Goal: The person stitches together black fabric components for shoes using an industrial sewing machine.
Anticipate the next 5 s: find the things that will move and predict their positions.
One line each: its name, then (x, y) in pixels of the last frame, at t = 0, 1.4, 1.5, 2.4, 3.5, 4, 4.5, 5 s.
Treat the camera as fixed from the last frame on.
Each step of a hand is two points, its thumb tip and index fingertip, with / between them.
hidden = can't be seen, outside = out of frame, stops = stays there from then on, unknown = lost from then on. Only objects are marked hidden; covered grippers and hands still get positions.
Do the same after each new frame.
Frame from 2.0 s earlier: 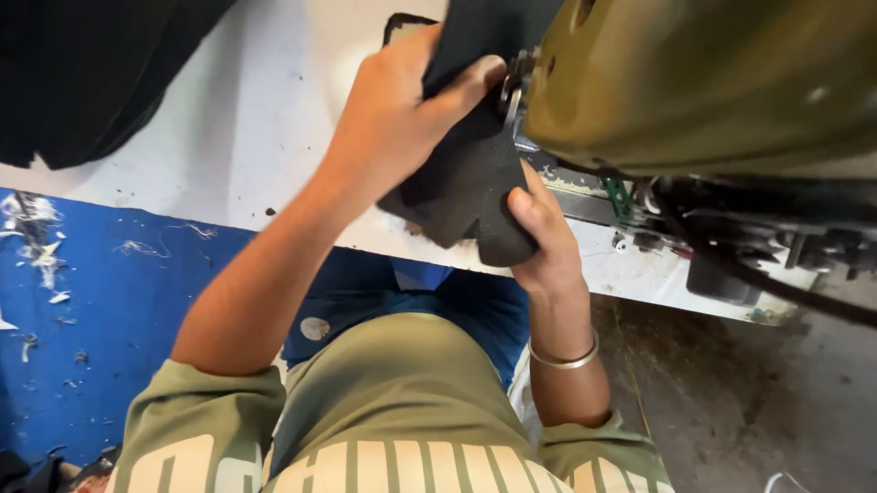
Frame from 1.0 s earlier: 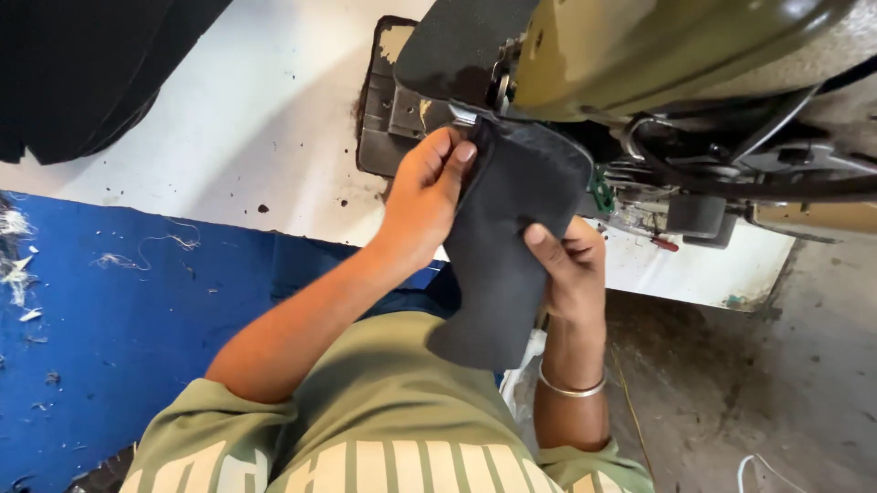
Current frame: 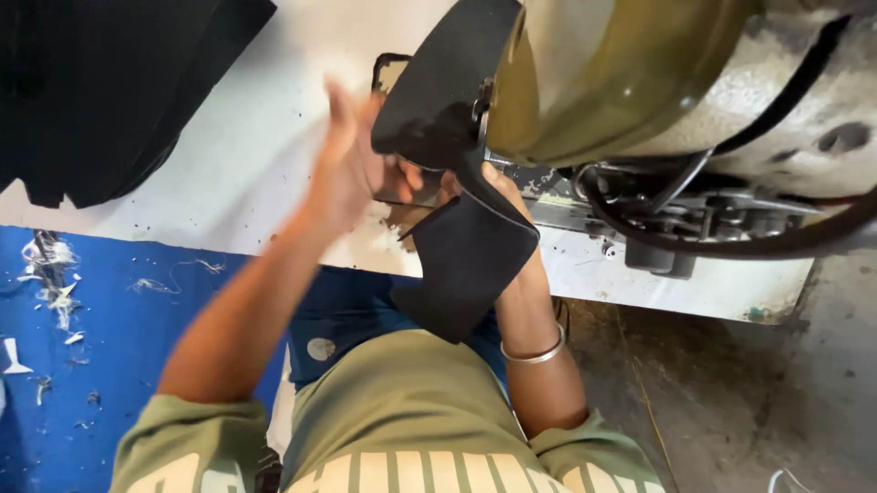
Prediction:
black fabric shoe upper: (463, 192) (410, 170) (426, 189) (425, 163) (430, 89) stops
black fabric shoe upper: hidden hidden hidden hidden (62, 94) (62, 94) (359, 210) (358, 223)
right hand: (491, 165)/(464, 169) (482, 157)/(484, 182) (481, 165)/(481, 186) (482, 174)/(482, 186) (560, 153)/(569, 121) (528, 134)/(541, 123) (475, 213)/(498, 175) (440, 261)/(433, 223)

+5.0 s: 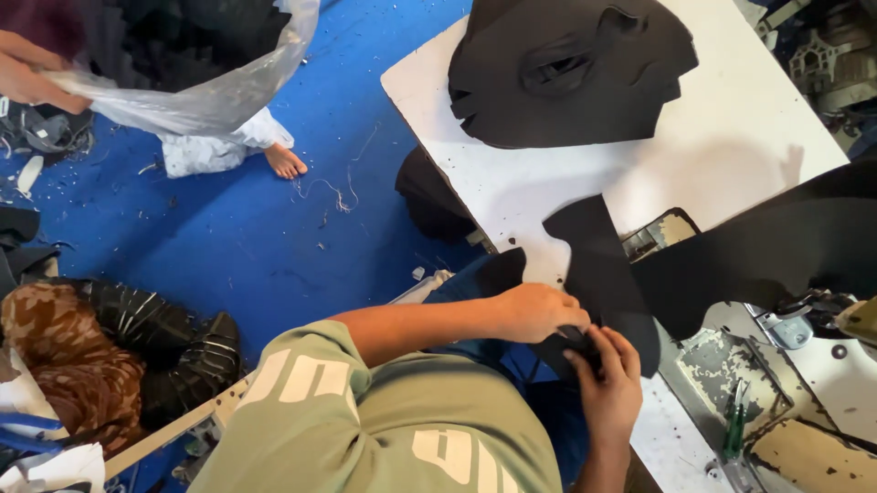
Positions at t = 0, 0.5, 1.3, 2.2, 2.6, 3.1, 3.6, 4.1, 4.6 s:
black fabric shoe upper: (600, 290) (566, 305) (595, 323) (581, 327) (581, 333) (584, 340) (580, 346) (591, 356) (613, 422)
left hand: (564, 330)/(585, 328) (556, 356)/(567, 346) (543, 354)/(558, 352) (549, 355)/(542, 338) (554, 367)/(559, 338) (547, 378)/(562, 359) (546, 376)/(550, 360) (553, 386)/(558, 373) (581, 400)/(591, 388)
right hand: (571, 357)/(601, 330) (582, 366)/(588, 357) (571, 374)/(571, 357) (560, 363)/(563, 354) (557, 362)/(556, 362) (568, 364)/(576, 363) (569, 365)/(581, 376) (562, 396)/(573, 382) (584, 425)/(591, 416)

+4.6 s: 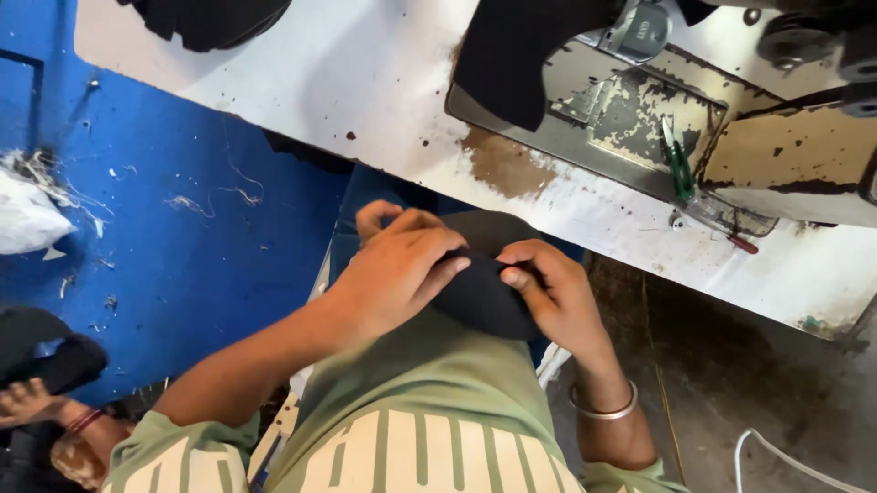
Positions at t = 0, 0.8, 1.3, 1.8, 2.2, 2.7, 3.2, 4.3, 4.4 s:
black fabric shoe upper: (480, 271) (526, 86) (518, 53) (538, 36) (530, 45) (548, 71) (551, 88) (529, 44) (532, 48)
left hand: (461, 266)/(462, 249) (591, 20)/outside unknown
right hand: (506, 276)/(507, 263) (587, 96)/(581, 63) (577, 57)/(597, 67) (581, 77)/(606, 83) (561, 167)/(573, 132) (563, 143)/(586, 115) (591, 154)/(605, 119) (574, 151)/(579, 100) (565, 151)/(550, 125)

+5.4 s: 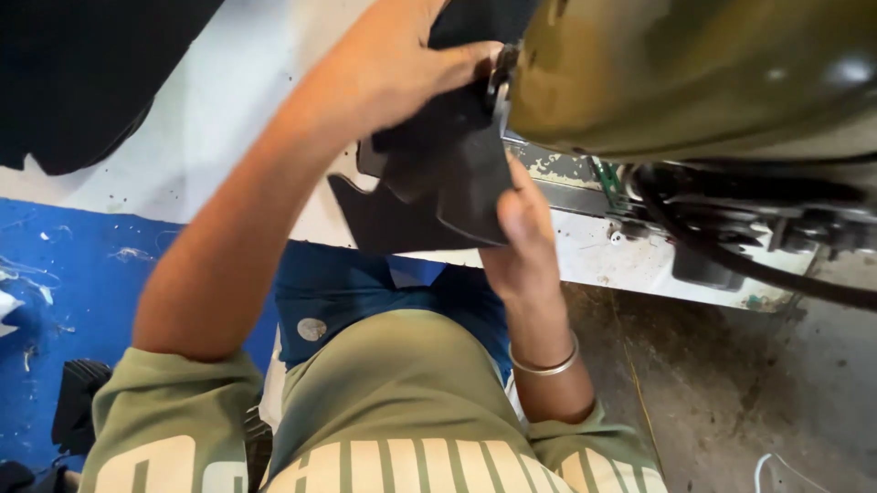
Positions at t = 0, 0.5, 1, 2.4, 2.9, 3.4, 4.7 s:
black fabric shoe upper: (445, 151) (488, 192) (511, 198) (471, 131) (453, 174) (444, 150) (459, 83)
left hand: (491, 57)/(484, 19) (460, 161)/(472, 153) (469, 179)/(469, 207) unknown
right hand: (508, 200)/(474, 143) (511, 231)/(504, 219) (565, 220)/(538, 181) (523, 135)/(482, 137) (498, 152)/(497, 173) (495, 166)/(483, 155) (817, 258)/outside

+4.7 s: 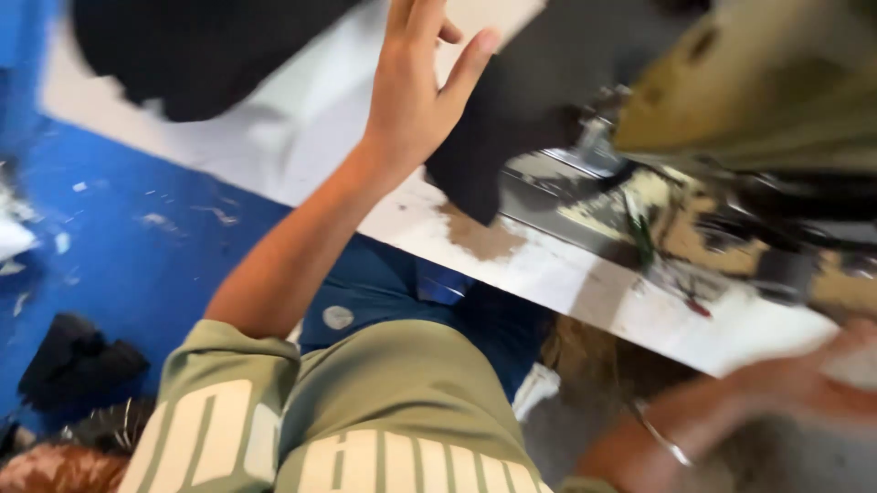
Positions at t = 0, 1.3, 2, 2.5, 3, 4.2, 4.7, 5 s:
black fabric shoe upper: (199, 41) (431, 201) (417, 261) (415, 279) (413, 290) (529, 273) (527, 162) (529, 128)
left hand: (494, 40)/outside (429, 269)/(442, 233) (415, 294)/(420, 284) (423, 310)/(417, 300) (431, 334)/(428, 309) (539, 226)/(533, 189) (562, 126)/(560, 63) unknown
right hand: (819, 327)/(873, 365) (495, 240)/(512, 225) (531, 269)/(530, 258) (452, 307)/(457, 298) (441, 290)/(456, 293) (548, 264)/(550, 222) (558, 185)/(554, 153) (557, 165)/(574, 174)

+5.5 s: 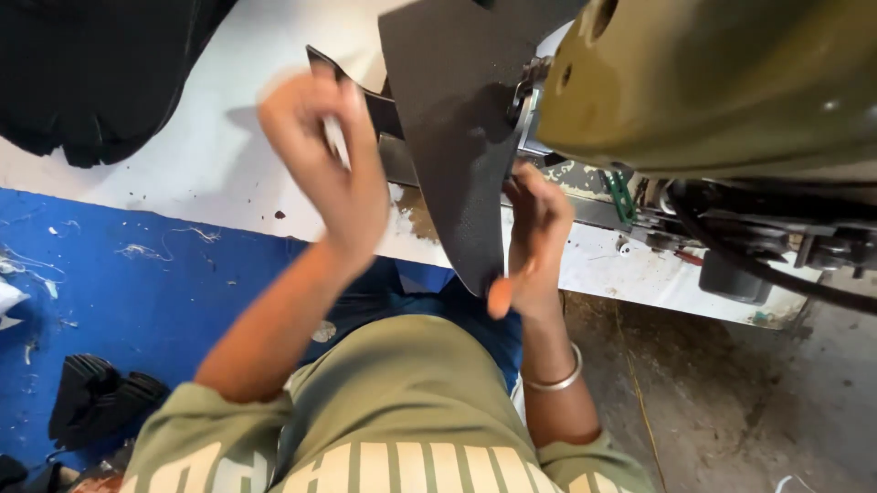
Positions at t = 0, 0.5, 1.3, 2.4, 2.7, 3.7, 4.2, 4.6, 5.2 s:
black fabric shoe upper: (452, 130) (527, 185) (476, 171) (462, 152) (466, 168) (472, 157) (516, 199) (542, 197) (516, 194)
left hand: (385, 108)/(365, 97) (507, 165)/(499, 181) (482, 192)/(490, 174) (491, 193)/(493, 169) (474, 186)/(468, 139) (523, 75)/(536, 46) (512, 171)/(518, 172) (494, 188)/(500, 216) (506, 204)/(494, 193)
right hand: (488, 253)/(534, 182) (540, 248)/(550, 195) (531, 251)/(539, 219) (510, 250)/(502, 205) (527, 236)/(483, 208) (470, 251)/(495, 171) (542, 243)/(530, 231) (591, 234)/(558, 227) (518, 191)/(506, 177)

